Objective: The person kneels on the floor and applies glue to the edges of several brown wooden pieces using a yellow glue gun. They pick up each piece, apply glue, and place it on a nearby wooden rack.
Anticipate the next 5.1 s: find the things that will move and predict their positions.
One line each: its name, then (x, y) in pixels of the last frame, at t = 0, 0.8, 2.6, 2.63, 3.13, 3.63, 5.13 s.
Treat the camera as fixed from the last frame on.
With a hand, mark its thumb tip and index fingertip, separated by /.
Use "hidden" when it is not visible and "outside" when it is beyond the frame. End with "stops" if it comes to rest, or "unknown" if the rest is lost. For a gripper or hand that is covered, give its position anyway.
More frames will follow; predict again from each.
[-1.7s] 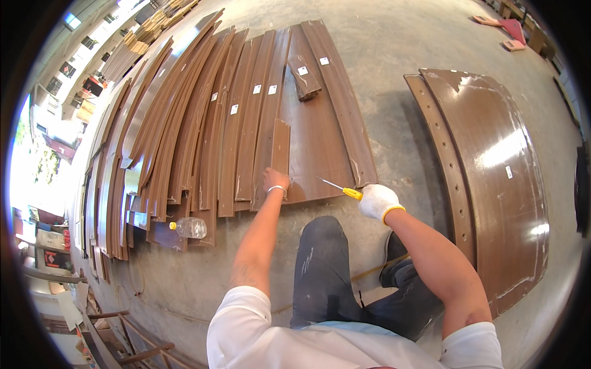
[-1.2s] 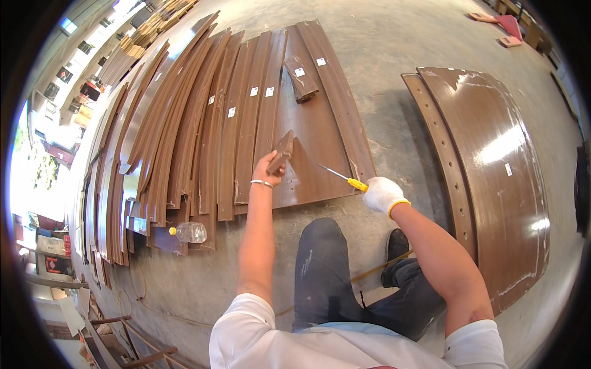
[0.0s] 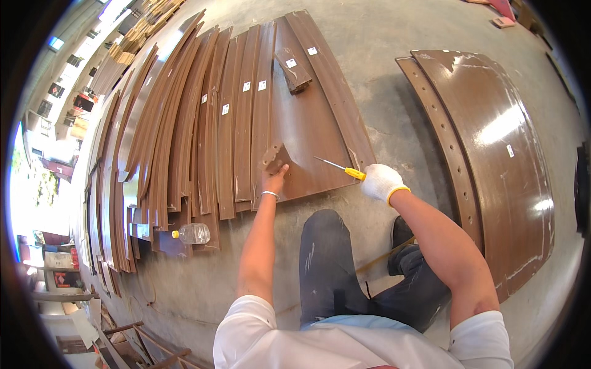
yellow gun tool with metal nozzle: (355, 173) (323, 194) (305, 213) (307, 204) (312, 194) (302, 211) (298, 192)
short brown wooden slat: (274, 160) (224, 184) (258, 199) (259, 199) (245, 217) (251, 244) outside
left hand: (287, 163)/(280, 162) (225, 179)/(226, 176) (264, 210)/(245, 193) (265, 210)/(246, 193) (258, 224)/(236, 218) (261, 246)/(246, 247) outside
right hand: (367, 182)/(370, 183) (337, 198)/(339, 197) (320, 216)/(325, 212) (323, 209)/(329, 206) (325, 199)/(331, 196) (314, 218)/(319, 213) (303, 198)/(305, 196)

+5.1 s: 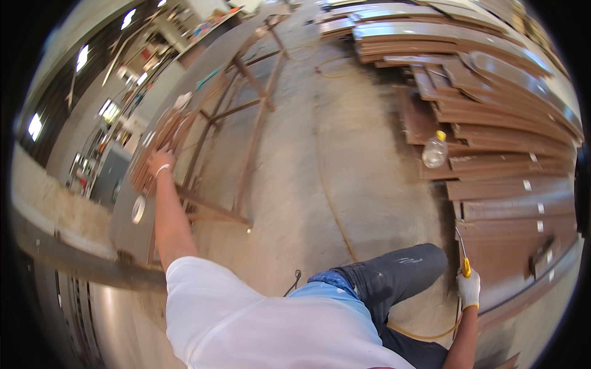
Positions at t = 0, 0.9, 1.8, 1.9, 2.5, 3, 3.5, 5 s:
yellow gun tool with metal nozzle: (466, 268) (481, 331) (486, 305) (486, 305) (476, 307) (474, 314) (478, 326) (458, 292)
stacked pair of short brown wooden slats: (543, 257) (543, 257) (547, 250) (544, 251) (501, 264) (503, 253) (495, 229) (489, 188)
left hand: (169, 152)/(166, 144) (493, 273)/(501, 259) (529, 257)/(540, 233) (524, 256)/(537, 233) (474, 269)/(492, 244) (501, 244)/(497, 252) (483, 209)/(500, 208) (487, 199)/(494, 198)
right hand: (461, 271)/(461, 272) (475, 329)/(471, 329) (482, 306)/(475, 308) (482, 305)/(475, 307) (472, 306)/(467, 308) (469, 314)/(463, 317) (470, 327)/(466, 328) (449, 305)/(448, 303)

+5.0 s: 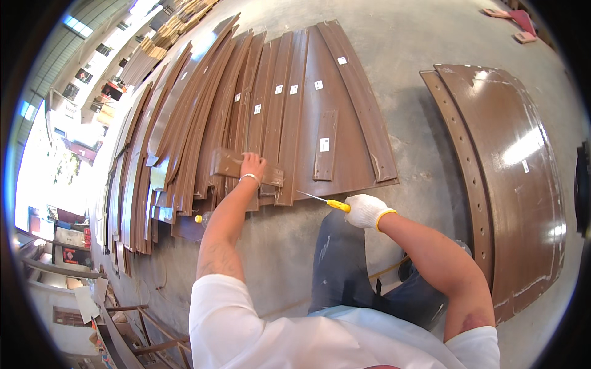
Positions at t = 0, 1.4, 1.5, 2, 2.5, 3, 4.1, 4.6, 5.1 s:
yellow gun tool with metal nozzle: (338, 206) (365, 182) (376, 173) (345, 221) (353, 212) (333, 200) (322, 198) (296, 221) (317, 200)
stacked pair of short brown wooden slats: (248, 169) (243, 186) (240, 188) (236, 185) (253, 174) (256, 181) (252, 195) (268, 195) (261, 199)
left hand: (260, 168)/(260, 158) (253, 182)/(236, 179) (244, 184)/(230, 182) (246, 178)/(230, 178) (265, 170)/(240, 168) (270, 187)/(248, 179) (259, 189)/(254, 178) (276, 190)/(272, 178) (267, 198)/(263, 182)
right hand: (350, 215)/(352, 212) (372, 194)/(374, 194) (380, 187)/(383, 191) (362, 226)/(365, 226) (366, 223)/(368, 222) (339, 207)/(343, 207) (330, 209)/(337, 210) (313, 226)/(319, 225) (332, 211)/(337, 211)

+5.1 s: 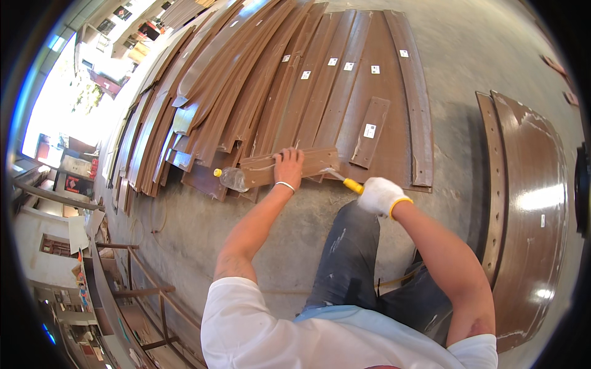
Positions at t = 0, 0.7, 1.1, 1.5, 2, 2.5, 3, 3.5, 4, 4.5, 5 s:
yellow gun tool with metal nozzle: (354, 186) (359, 194) (360, 175) (347, 207) (344, 212) (338, 204) (330, 231) (345, 200) (360, 174) (378, 178) (440, 173)
stacked pair of short brown wooden slats: (289, 167) (289, 164) (294, 165) (276, 160) (262, 161) (264, 182) (247, 215) (214, 284) outside hidden hidden
left hand: (296, 168)/(297, 150) (301, 169)/(280, 152) (303, 167)/(289, 154) (277, 144)/(273, 149) (258, 151)/(258, 153) (249, 179)/(268, 168) (239, 212)/(252, 195) (224, 283)/(199, 275) outside (225, 273)/(215, 263) (339, 178)/(331, 168)
right hand: (367, 202)/(370, 203) (371, 203)/(372, 203) (365, 193)/(367, 192) (363, 218)/(366, 218) (361, 219)/(364, 219) (345, 209)/(349, 206) (333, 230)/(338, 226) (349, 208)/(346, 207) (364, 186)/(362, 187) (378, 191)/(381, 193) (432, 184)/(436, 191)

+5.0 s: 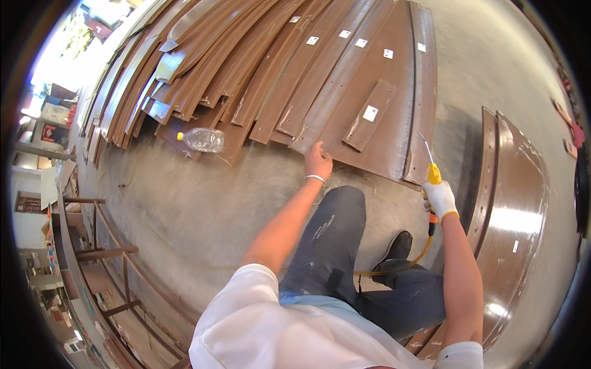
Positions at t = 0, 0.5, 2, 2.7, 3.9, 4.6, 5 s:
yellow gun tool with metal nozzle: (434, 174) (408, 185) (410, 176) (408, 175) (396, 178) (382, 172) (380, 163)
short brown wooden slat: (369, 115) (371, 114) (353, 81) (345, 107) (335, 91) (338, 122) (335, 109)
left hand: (327, 155)/(320, 142) (372, 140)/(358, 116) (361, 112)/(350, 85) (341, 115)/(342, 92) (336, 98)/(327, 94) (340, 99)/(346, 110) (340, 117)/(332, 83)
right hand: (424, 184)/(426, 192) (408, 198)/(410, 205) (412, 194)/(408, 197) (409, 194)/(406, 196) (399, 197)/(399, 203) (386, 190)/(386, 195) (386, 183)/(385, 190)

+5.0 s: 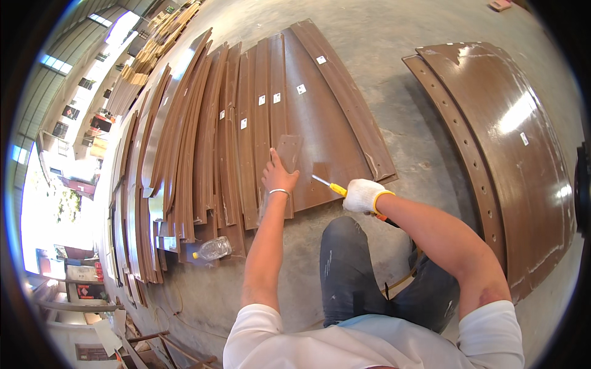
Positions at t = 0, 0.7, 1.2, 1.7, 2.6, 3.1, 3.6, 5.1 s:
yellow gun tool with metal nozzle: (338, 189) (356, 169) (350, 182) (349, 184) (351, 192) (363, 176) (363, 179) (335, 222)
short brown wooden slat: (284, 171) (290, 180) (286, 191) (284, 193) (262, 166) (294, 161) (292, 186) (268, 194)
left hand: (297, 172)/(272, 151) (307, 181)/(298, 154) (302, 190)/(295, 166) (301, 193)/(292, 168) (253, 151)/(241, 173) (312, 165)/(284, 155) (298, 193)/(293, 171) (267, 191)/(275, 188)
right hand: (352, 200)/(358, 205) (363, 183)/(368, 185) (363, 196)/(369, 199) (359, 199)/(365, 202) (364, 203)/(368, 204) (375, 191)/(377, 192) (374, 193)/(377, 195) (341, 231)/(348, 227)

